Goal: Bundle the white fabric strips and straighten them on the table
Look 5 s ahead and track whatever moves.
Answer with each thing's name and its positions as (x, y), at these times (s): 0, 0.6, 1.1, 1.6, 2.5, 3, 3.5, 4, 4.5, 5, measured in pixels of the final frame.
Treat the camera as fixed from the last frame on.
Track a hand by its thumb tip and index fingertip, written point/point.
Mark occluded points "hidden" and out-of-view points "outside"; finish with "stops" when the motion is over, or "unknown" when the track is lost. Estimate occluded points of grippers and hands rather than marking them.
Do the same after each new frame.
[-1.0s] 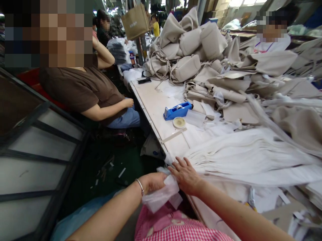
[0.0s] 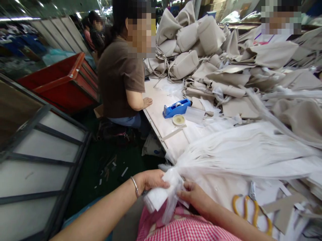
bundle of white fabric strips: (231, 151) (234, 155) (234, 157) (238, 159) (238, 158) (234, 158) (232, 159) (236, 156) (242, 159) (242, 155)
left hand: (171, 190)/(172, 188) (174, 175)/(176, 188) (173, 173)/(178, 190) unknown
right hand: (174, 194)/(177, 196) (171, 212)/(171, 213) (171, 197)/(167, 210) (176, 204)/(176, 215) (183, 178)/(181, 191) (180, 188)/(182, 191) (180, 196)/(183, 201) (172, 206)/(174, 213) (178, 174)/(174, 169) (188, 169)/(185, 164)

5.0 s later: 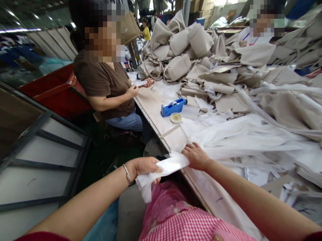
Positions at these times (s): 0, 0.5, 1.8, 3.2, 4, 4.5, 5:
bundle of white fabric strips: (231, 141) (222, 142) (218, 146) (218, 144) (219, 143) (207, 151) hidden
left hand: (164, 172)/(163, 175) (170, 176)/(170, 180) (151, 182)/(147, 168) (153, 173)/(151, 178) (161, 176)/(153, 176) (157, 166)/(154, 170) (148, 151)/(157, 170)
right hand: (187, 160)/(184, 156) (176, 171)/(171, 187) (164, 164)/(163, 161) (162, 167)/(164, 160) (162, 164)/(164, 158) (162, 161)/(163, 159) unknown

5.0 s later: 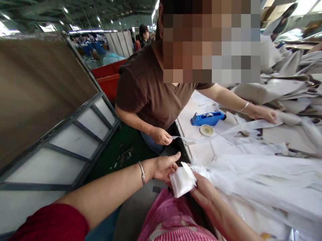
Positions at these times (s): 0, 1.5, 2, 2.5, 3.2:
bundle of white fabric strips: hidden (266, 163) (248, 151) (267, 154) (267, 152)
left hand: (178, 151)/(181, 173) (197, 160)/(190, 163) (214, 155)/(207, 158) (209, 155)/(204, 160) (208, 161)/(202, 164)

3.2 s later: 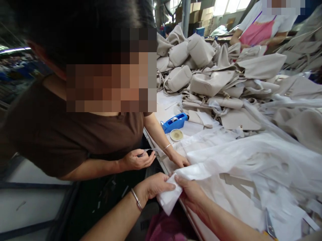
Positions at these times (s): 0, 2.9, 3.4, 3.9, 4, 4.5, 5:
bundle of white fabric strips: (226, 155) (205, 170) (208, 170) (211, 170) (212, 170) (218, 159) (210, 158)

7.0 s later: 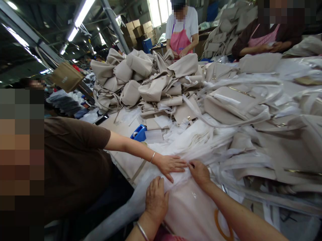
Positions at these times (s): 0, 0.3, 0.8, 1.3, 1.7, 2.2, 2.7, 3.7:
bundle of white fabric strips: (174, 163) (175, 161) (171, 161) (174, 161) (175, 159) (178, 157) (177, 155) (188, 159)
left hand: (163, 192)/(163, 180) (167, 190)/(164, 177) (167, 191)/(166, 185) (175, 187)/(171, 178) (178, 178)/(173, 168) (185, 174)/(179, 164) (191, 175)/(185, 167) (192, 177)/(192, 173)

